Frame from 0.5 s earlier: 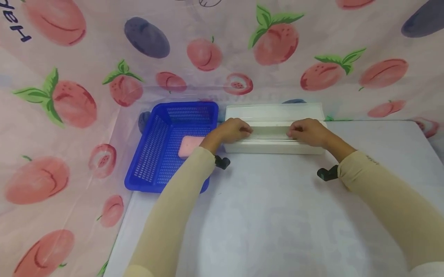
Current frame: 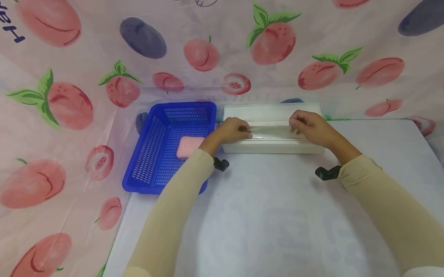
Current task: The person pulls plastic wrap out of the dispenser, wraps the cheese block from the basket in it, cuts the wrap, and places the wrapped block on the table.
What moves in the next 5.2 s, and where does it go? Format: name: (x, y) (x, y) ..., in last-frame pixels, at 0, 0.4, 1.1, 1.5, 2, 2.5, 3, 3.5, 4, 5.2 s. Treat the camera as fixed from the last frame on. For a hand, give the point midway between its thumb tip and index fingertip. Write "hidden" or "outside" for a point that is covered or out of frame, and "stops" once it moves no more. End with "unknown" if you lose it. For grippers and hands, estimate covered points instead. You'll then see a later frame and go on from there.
clear plastic wrap sheet: (271, 131) (273, 133) (274, 126) (275, 124) (274, 117) (276, 115) (275, 115) (274, 116) (279, 106) (301, 60)
left hand: (253, 134) (251, 126) (243, 128) (239, 125) (237, 119) (239, 115) (237, 117) (239, 117) (238, 103) (237, 50)
right hand: (291, 124) (296, 136) (309, 126) (313, 124) (314, 110) (314, 107) (312, 108) (312, 112) (320, 98) (372, 24)

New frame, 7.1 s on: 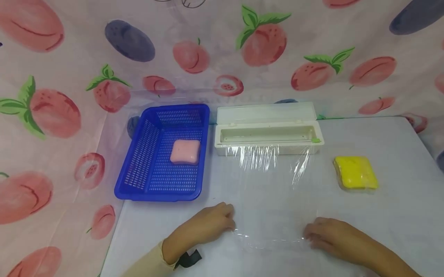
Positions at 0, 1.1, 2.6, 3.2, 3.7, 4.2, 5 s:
pink cheese block: (185, 152) (185, 152) (185, 152) (187, 152) (189, 142) (256, 195) (270, 204)
left hand: (233, 228) (237, 221) (180, 140) (181, 144) (177, 134) (248, 182) (260, 190)
right hand: (306, 243) (303, 224) stops

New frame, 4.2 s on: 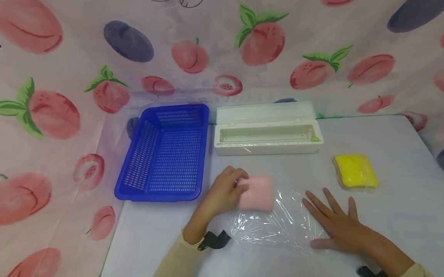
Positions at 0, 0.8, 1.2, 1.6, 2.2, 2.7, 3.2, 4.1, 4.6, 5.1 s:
pink cheese block: (255, 194) (270, 203) (270, 201) (270, 201) (270, 201) (270, 201) (270, 201) (270, 201) (271, 199) (269, 203)
clear plastic wrap sheet: (273, 205) (273, 205) (273, 205) (272, 204) (271, 202) (271, 198) (271, 192) (269, 189) (268, 189) (268, 193)
left hand: (247, 181) (260, 189) (244, 233) (242, 239) (244, 235) (245, 230) (250, 208) (268, 208) (265, 208) (263, 198)
right hand: (305, 220) (306, 221) (311, 222) (310, 248) (313, 232) (314, 221) (310, 197) (286, 204) (280, 207) (279, 203)

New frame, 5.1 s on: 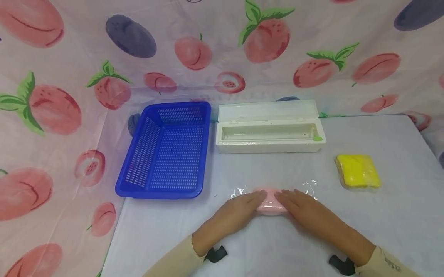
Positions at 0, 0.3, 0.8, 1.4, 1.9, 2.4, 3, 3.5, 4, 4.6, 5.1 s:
pink cheese block: (271, 201) (271, 190) (271, 171) (271, 163) (275, 160) stops
clear plastic wrap sheet: (272, 191) (271, 184) (271, 169) (271, 161) (278, 160) stops
left hand: (265, 196) (261, 186) (261, 164) (269, 168) (288, 143) (315, 139) (302, 142) (285, 138) (262, 139) (243, 140) (221, 139)
right hand: (280, 202) (283, 188) (281, 162) (275, 167) (310, 133) stops

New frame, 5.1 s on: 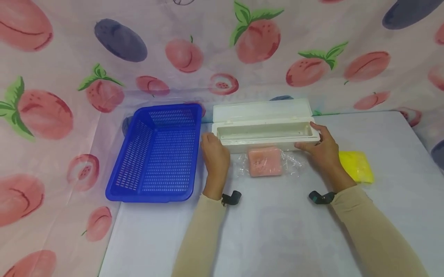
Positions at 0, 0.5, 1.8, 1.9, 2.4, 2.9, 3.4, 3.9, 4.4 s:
pink cheese block: (265, 162) (265, 162) (264, 175) (263, 177) (262, 186) (260, 185) (260, 184) (262, 190) (260, 184)
clear plastic wrap sheet: (266, 162) (266, 162) (264, 179) (262, 182) (262, 191) (259, 189) (260, 187) (261, 190) (259, 182)
left hand: (216, 139) (228, 153) (254, 167) (254, 170) (254, 182) (252, 191) (260, 197) (258, 183) (259, 192)
right hand: (304, 132) (308, 139) (282, 165) (279, 168) (273, 178) (274, 190) (270, 196) (267, 185) (269, 193)

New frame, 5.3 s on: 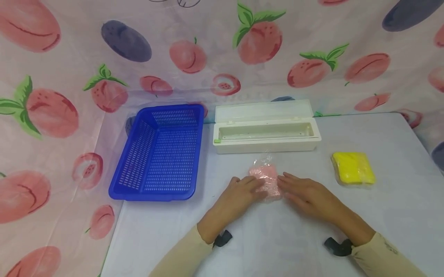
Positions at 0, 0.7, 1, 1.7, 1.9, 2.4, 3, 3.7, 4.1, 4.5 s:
pink cheese block: (265, 182) (265, 182) (262, 189) (261, 191) (262, 192) (263, 191) (264, 192) (263, 194) (264, 194) (263, 200)
clear plastic wrap sheet: (265, 180) (265, 182) (261, 191) (261, 196) (261, 196) (263, 194) (264, 192) (263, 194) (264, 194) (263, 200)
left hand: (263, 194) (270, 188) (264, 183) (257, 187) (255, 196) (261, 209) (263, 193) (258, 202) (259, 192) (261, 196)
right hand: (282, 189) (286, 189) (284, 189) (272, 212) (269, 215) (270, 204) (270, 204) (275, 208) (272, 196) (270, 189)

